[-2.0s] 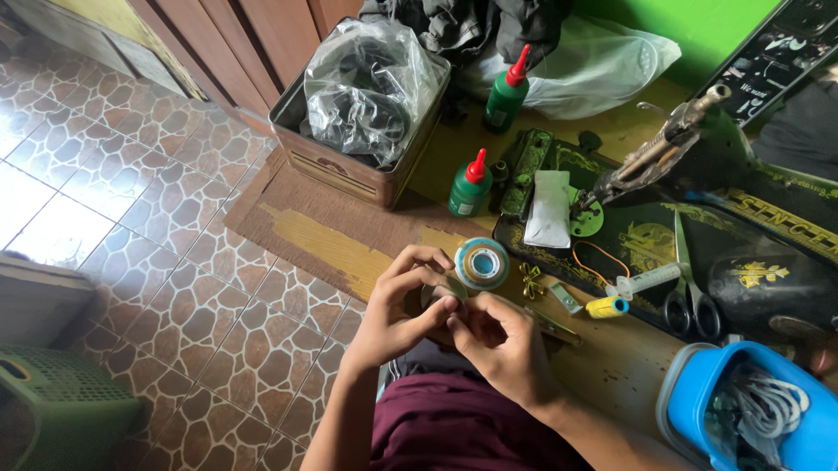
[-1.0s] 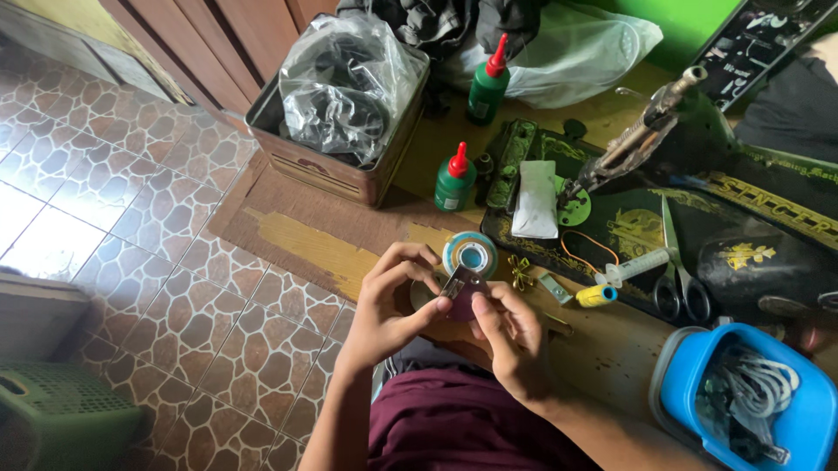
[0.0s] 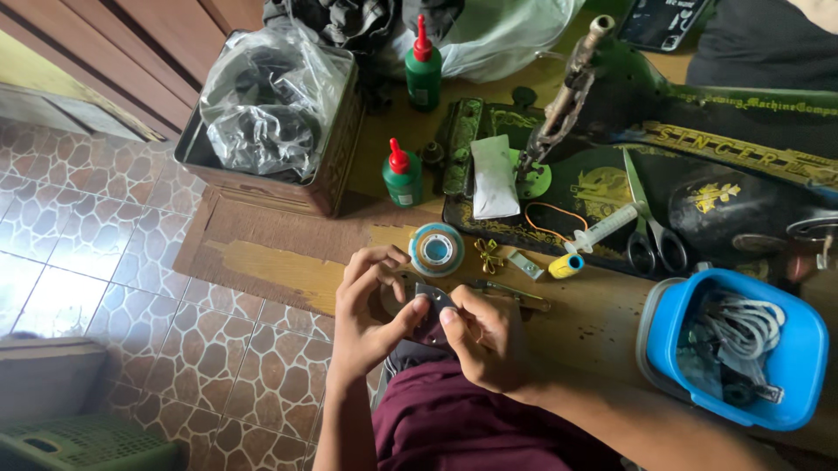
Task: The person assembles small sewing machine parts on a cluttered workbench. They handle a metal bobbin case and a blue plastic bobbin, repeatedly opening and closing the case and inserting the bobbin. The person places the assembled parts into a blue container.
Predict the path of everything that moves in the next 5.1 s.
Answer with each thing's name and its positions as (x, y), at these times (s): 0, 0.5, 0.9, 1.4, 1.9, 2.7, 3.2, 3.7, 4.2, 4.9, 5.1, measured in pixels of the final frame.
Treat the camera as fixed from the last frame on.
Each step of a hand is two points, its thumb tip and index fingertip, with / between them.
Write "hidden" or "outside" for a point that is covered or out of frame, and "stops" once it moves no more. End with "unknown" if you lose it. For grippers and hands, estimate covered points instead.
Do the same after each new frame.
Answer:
semicircular metal needle plate: (431, 313) (430, 302) (434, 293) (429, 296) (424, 303) (435, 273) (426, 284) (427, 290) (426, 296) stops
left hand: (424, 302)/(397, 298) (425, 291)/(396, 285) (425, 282)/(395, 273) (421, 285)/(388, 278) (417, 290)/(387, 277) (411, 286)/(403, 277) (413, 299)/(405, 286) (411, 297)/(397, 291) (412, 299)/(395, 286) (422, 294)/(397, 279) (420, 290)/(397, 271)
right hand: (446, 314)/(460, 331) (444, 307)/(463, 325) (446, 299)/(461, 317) (442, 303)/(457, 321) (441, 306)/(450, 318) (444, 297)/(442, 291) (449, 288)/(442, 292) (448, 293)/(449, 309) (434, 307)/(440, 311) (427, 312)/(440, 322) (428, 309)/(437, 317)

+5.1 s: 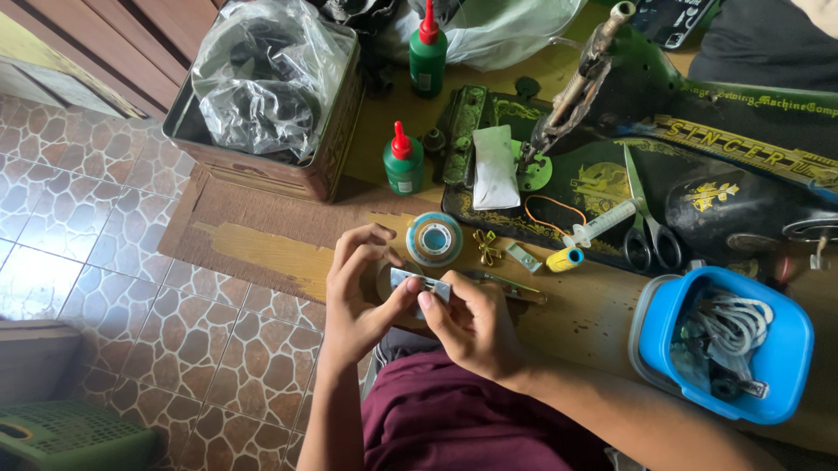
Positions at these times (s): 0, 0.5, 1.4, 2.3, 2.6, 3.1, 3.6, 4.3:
semicircular metal needle plate: (422, 289) (429, 282) (426, 285) (446, 250) (436, 251) (431, 256) (431, 255) (420, 279)
left hand: (417, 281)/(394, 261) (412, 280)/(396, 285) (417, 289)/(406, 255) (425, 286)/(409, 265) (420, 279)/(399, 253) (425, 289)/(403, 247) (414, 288)/(402, 256) (405, 282)/(392, 271)
right hand: (425, 300)/(433, 309) (424, 314)/(421, 285) (447, 284)/(439, 291) (446, 280)/(445, 272) (436, 288)/(430, 274) (434, 291)/(429, 278) (430, 293)/(451, 232) (442, 290)/(439, 275)

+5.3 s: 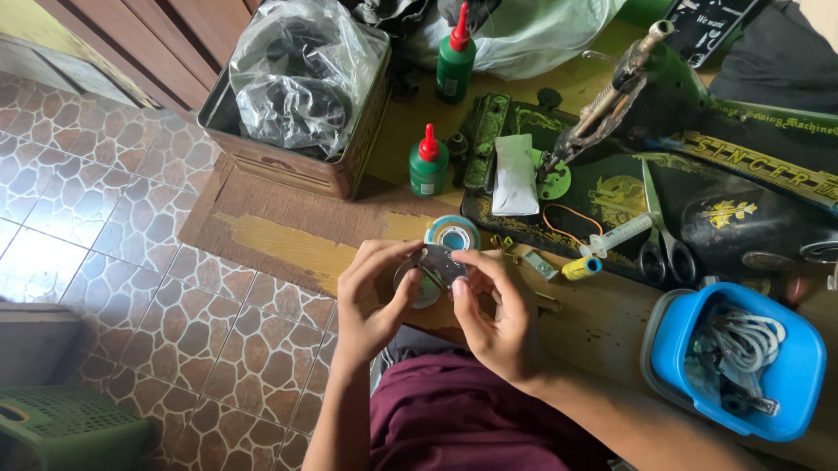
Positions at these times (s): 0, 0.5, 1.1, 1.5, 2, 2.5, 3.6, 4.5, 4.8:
semicircular metal needle plate: (439, 266) (435, 268) (428, 267) (427, 268) (429, 269) (443, 264) (444, 253) (496, 304) (504, 307)
left hand: (418, 275)/(417, 246) (422, 273)/(413, 262) (410, 266)/(405, 260) (413, 268)/(404, 262) (417, 269)/(405, 262) (436, 287)/(421, 244) (429, 284)/(411, 239) (469, 329)/(468, 287) (477, 334)/(484, 292)
right hand: (454, 287)/(454, 254) (456, 282)/(460, 259) (451, 285)/(447, 263) (450, 283)/(451, 268) (451, 281)/(465, 282) (473, 267)/(480, 280) (471, 261)/(475, 228) (506, 335)/(521, 291) (510, 336)/(532, 293)

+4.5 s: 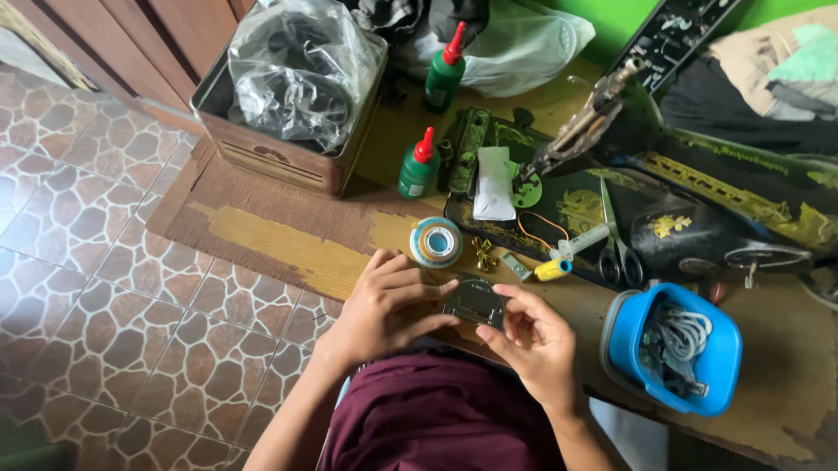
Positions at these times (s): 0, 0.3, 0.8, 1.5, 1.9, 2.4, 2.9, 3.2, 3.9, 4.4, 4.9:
semicircular metal needle plate: (475, 302) (484, 306) (503, 299) (504, 301) (503, 300) (501, 300) (494, 297) (499, 300) (499, 311) stops
left hand: (452, 324)/(453, 284) (461, 328)/(469, 288) (471, 325)/(490, 279) (473, 307)/(489, 278) (480, 311)/(478, 268) (478, 313)/(491, 265) (472, 309)/(478, 260) (479, 312)/(480, 255) (477, 309)/(478, 255) (477, 311)/(478, 258) (481, 315)/(473, 262)
right hand: (483, 333)/(497, 292) (485, 335)/(506, 294) (502, 323)/(521, 285) (501, 329)/(520, 285) (503, 328)/(520, 285) (499, 328)/(515, 284) (495, 327)/(510, 284) (504, 327)/(516, 287) (505, 326)/(522, 304) stops

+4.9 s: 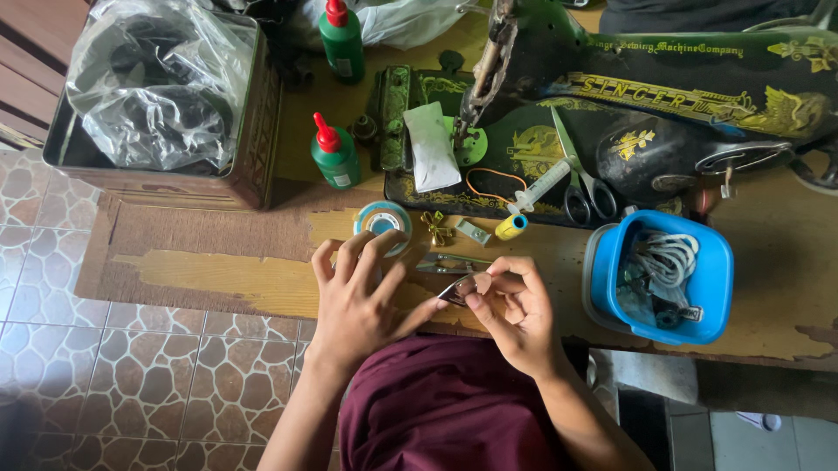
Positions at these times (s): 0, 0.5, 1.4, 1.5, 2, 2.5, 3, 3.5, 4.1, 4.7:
left hand: (443, 299)/(419, 247) (444, 302)/(417, 246) (440, 295)/(415, 242) (439, 292)/(414, 241) (433, 295)/(421, 267) (433, 292)/(431, 261) (430, 299)/(442, 267) (424, 294)/(438, 264) (425, 293)/(441, 264) (420, 285)/(427, 261)
right hand: (474, 300)/(490, 271) (474, 302)/(480, 270) (478, 301)/(484, 266) (477, 298)/(484, 263) (475, 297)/(480, 266) (471, 298)/(471, 294) (470, 295)/(477, 295) (468, 295)/(467, 274) (467, 291)/(466, 279) (478, 286)/(477, 273)

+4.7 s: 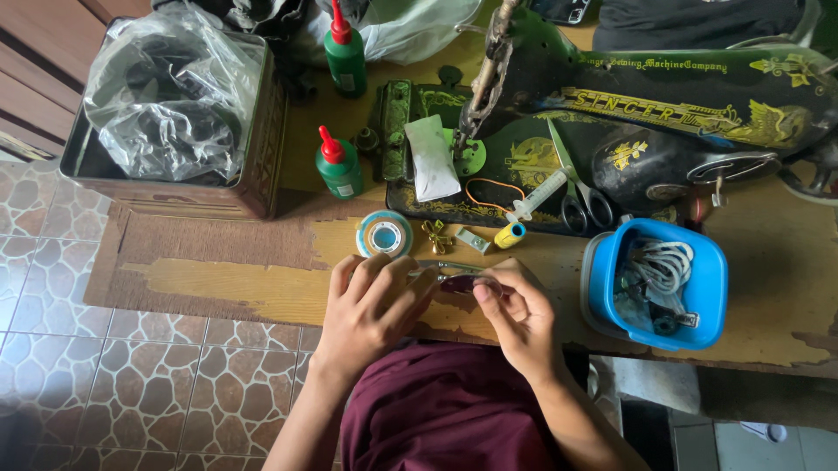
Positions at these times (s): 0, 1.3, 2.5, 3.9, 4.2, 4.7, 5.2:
semicircular metal needle plate: (462, 284) (445, 295) (442, 287) (452, 279) stops
left hand: (423, 294)/(430, 269) (441, 311)/(417, 283) (440, 313)/(424, 259) (433, 298)/(422, 266) (430, 298)/(421, 263) (415, 295)/(429, 266) (418, 295)/(421, 287)
right hand: (480, 294)/(479, 281) (473, 307)/(476, 289) (471, 306)/(472, 274) (475, 302)/(468, 292) (478, 301)/(483, 261) (472, 298)/(480, 256) (473, 297)/(478, 254)

